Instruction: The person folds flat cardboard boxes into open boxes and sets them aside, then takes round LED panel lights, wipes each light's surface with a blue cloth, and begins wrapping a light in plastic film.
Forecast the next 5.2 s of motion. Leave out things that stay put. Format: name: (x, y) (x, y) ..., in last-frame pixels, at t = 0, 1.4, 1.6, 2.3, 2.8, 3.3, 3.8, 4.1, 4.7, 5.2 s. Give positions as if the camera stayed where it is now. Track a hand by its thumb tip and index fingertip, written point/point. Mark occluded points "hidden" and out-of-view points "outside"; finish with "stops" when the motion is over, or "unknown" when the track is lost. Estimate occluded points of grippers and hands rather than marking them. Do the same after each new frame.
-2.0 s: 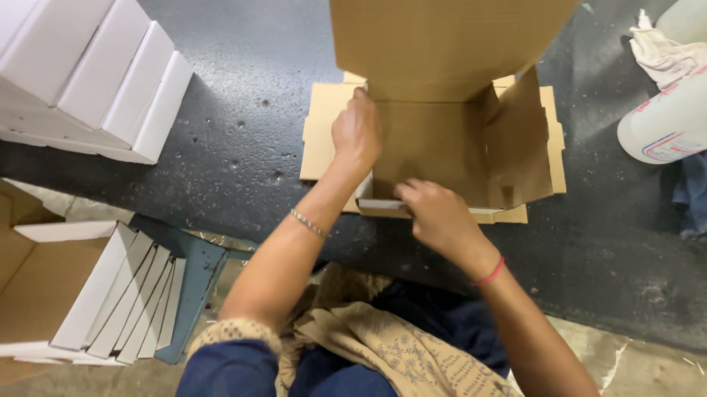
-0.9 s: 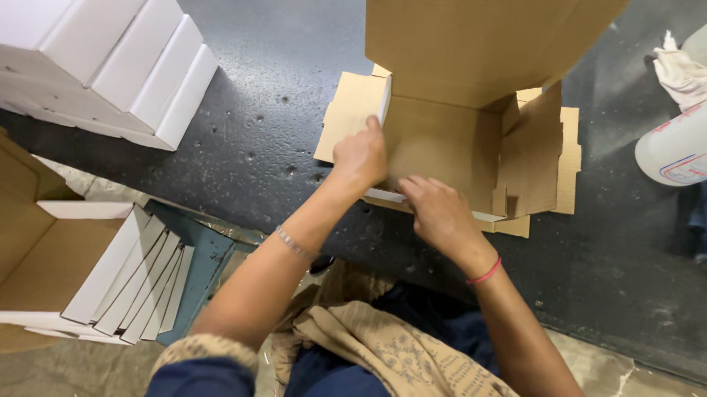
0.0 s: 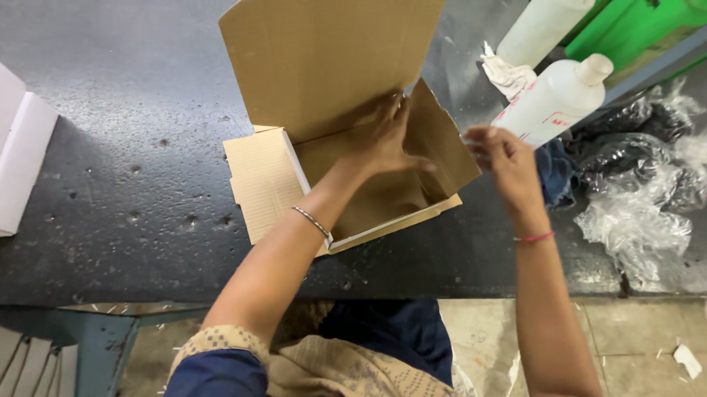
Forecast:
white and brown cardboard box: (359, 160) (351, 162) (357, 162) (297, 172) outside outside outside outside stops
white and brown cardboard box: (261, 182) (261, 182) (261, 182) (261, 182) (261, 182) (261, 182) (347, 139) (339, 137) (350, 134) (345, 127)
left hand: (435, 174)/(405, 92) (395, 136)/(412, 117) (417, 136)/(420, 140) (353, 259)/(361, 236) (5, 358)/outside outside (248, 200)/(203, 177) (259, 202)/(260, 192) (337, 209)/(308, 157) (350, 186)/(317, 155)
right hand: (488, 129)/(470, 132) (408, 171)/(424, 159) (417, 166)/(424, 158) (374, 170)/(388, 164) (333, 187)/(328, 184) (360, 194)/(356, 188) (469, 176)/(485, 159) (443, 191)/(439, 178) (393, 199)/(410, 165) (390, 166)/(387, 158)

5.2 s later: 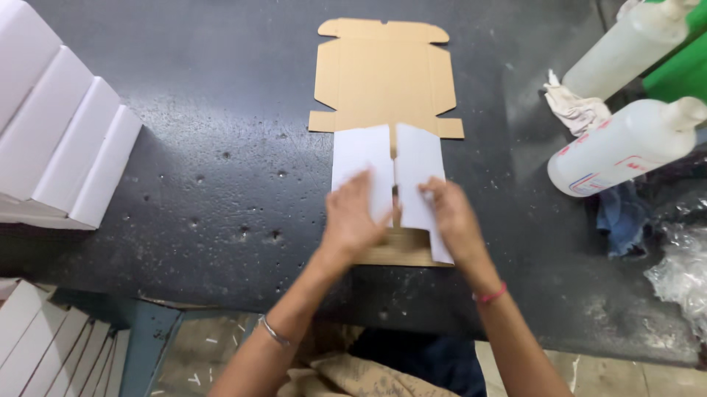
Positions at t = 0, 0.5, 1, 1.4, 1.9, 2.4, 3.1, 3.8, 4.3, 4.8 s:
white and brown cardboard box: (392, 149) (403, 168) (390, 158) (388, 161) (389, 165) (390, 182) (396, 176) (396, 182) (394, 184) (397, 179)
left hand: (391, 208)/(361, 174) (339, 148)/(317, 133) (363, 153)/(360, 131) (355, 124)/(349, 133) (275, 143)/(291, 138) (358, 292)/(352, 267) (268, 200)/(274, 175) (299, 128)/(335, 147) (327, 167)/(319, 146) (358, 181)/(315, 151)
right hand: (434, 193)/(431, 183) (456, 168)/(458, 159) (426, 167)/(436, 145) (423, 136)/(429, 139) (515, 152)/(481, 153) (425, 300)/(430, 286) (424, 259)/(411, 252) (418, 264)/(406, 254) (401, 274)/(360, 252) (413, 257)/(403, 247)

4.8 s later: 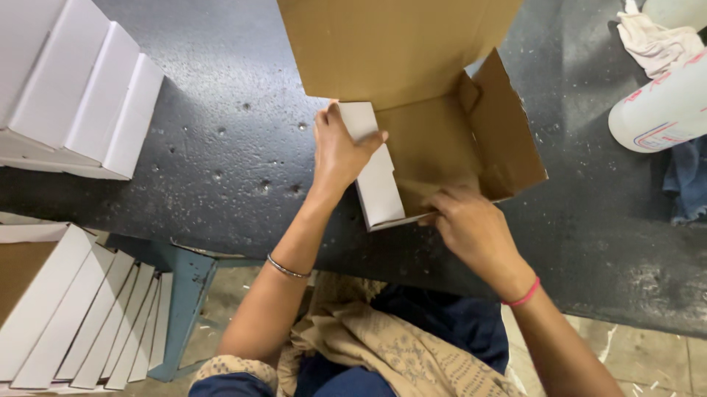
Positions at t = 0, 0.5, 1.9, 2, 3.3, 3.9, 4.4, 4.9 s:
white and brown cardboard box: (425, 132) (415, 134) (440, 143) (438, 143) (437, 141) (439, 140) (440, 143) (421, 131)
left hand: (383, 135)/(338, 102) (346, 147)/(334, 120) (525, 218)/(510, 117) (525, 216)/(511, 117) (500, 181)/(498, 125) (518, 142)/(524, 146) (511, 129)/(513, 130) (449, 237)/(457, 196)
right hand: (438, 217)/(429, 206) (400, 220)/(398, 216) (561, 189)/(580, 166) (571, 184)/(582, 164) (517, 181)/(523, 158) (498, 183)/(523, 167) (519, 198)/(530, 178) (485, 183)/(501, 177)

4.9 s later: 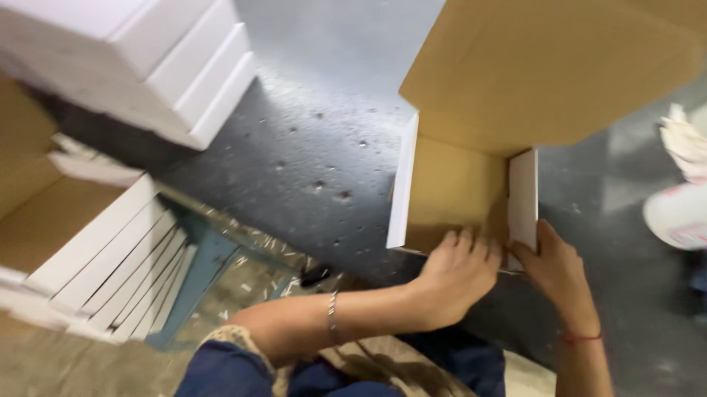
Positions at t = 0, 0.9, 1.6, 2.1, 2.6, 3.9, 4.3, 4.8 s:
white and brown cardboard box: (464, 176) outside hidden hidden hidden hidden hidden hidden
left hand: (472, 279)/(488, 241) (81, 189)/(98, 171) (313, 171)/(314, 149) (454, 137)/(460, 131) (442, 136)/(450, 131) outside outside outside
right hand: (513, 240)/(529, 238) (423, 242)/(414, 230) (437, 284)/(429, 274) (507, 284)/(498, 273) (536, 171)/(529, 169) (465, 105)/(464, 106) stops

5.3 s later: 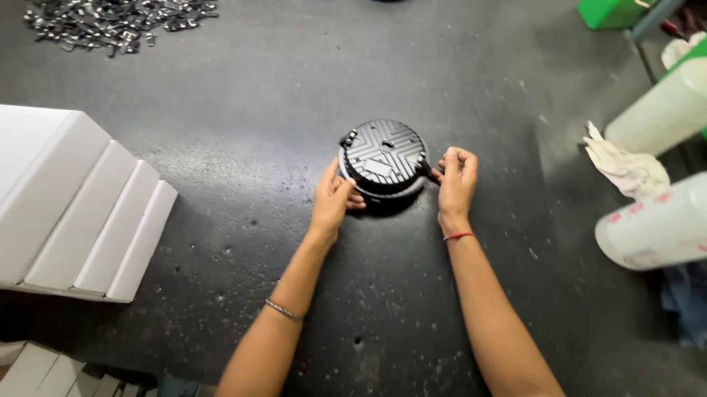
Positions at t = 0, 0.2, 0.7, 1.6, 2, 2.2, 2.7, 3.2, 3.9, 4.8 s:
round LED panel light: (383, 156) (420, 186) (490, 247) (512, 261) stops
round LED panel light: (383, 195) (417, 230) (411, 207) (389, 234) stops
blue cloth: (687, 292) (687, 292) (687, 292) (687, 292) (687, 292) (673, 276) outside outside (637, 289) hidden
white plastic bottle with red print: (654, 229) (654, 229) (654, 229) (654, 229) (654, 229) (654, 229) (654, 229) (676, 221) outside (683, 242)
left hand: (353, 181)/(344, 155) (382, 206)/(373, 180) (379, 209)/(379, 182) (349, 203)/(355, 193) (346, 193)/(350, 191) (345, 193)/(349, 190) (344, 194)/(349, 191) (344, 194)/(349, 190) (327, 180)/(333, 176) (343, 187)/(349, 188)
right hand: (452, 151)/(449, 151) (469, 170)/(462, 170) (531, 271)/(528, 256) (478, 335)/(476, 321) outside (679, 271)/(691, 253) outside outside (681, 259)/(654, 253) outside

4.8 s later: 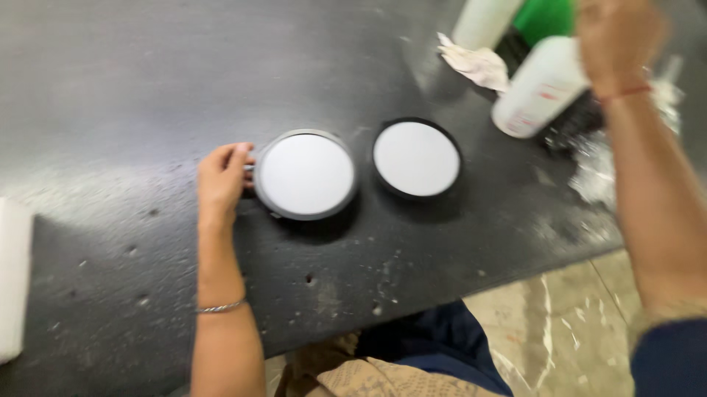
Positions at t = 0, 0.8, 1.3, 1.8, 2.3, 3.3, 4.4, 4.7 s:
round LED panel light: (306, 174) (309, 176) (317, 175) (310, 176) (301, 181) (294, 173) (294, 169) (288, 165)
blue cloth: hidden (322, 146) (260, 161) (325, 247) (295, 142) (300, 143) (340, 239) (367, 242)
left hand: (244, 146)/(251, 147) (273, 185)/(274, 150) (256, 155)/(275, 152) (266, 163)/(269, 147) (260, 168)/(262, 155) (256, 172)/(260, 149) (253, 163)/(251, 141) (251, 161)/(247, 137)
right hand: (593, 4)/(599, 11) (327, 172)/(339, 139) (296, 184)/(264, 156) (372, 242)/(336, 254) (324, 148)/(300, 134) (319, 161)/(313, 130) (395, 239)/(354, 243) (390, 250)/(374, 240)

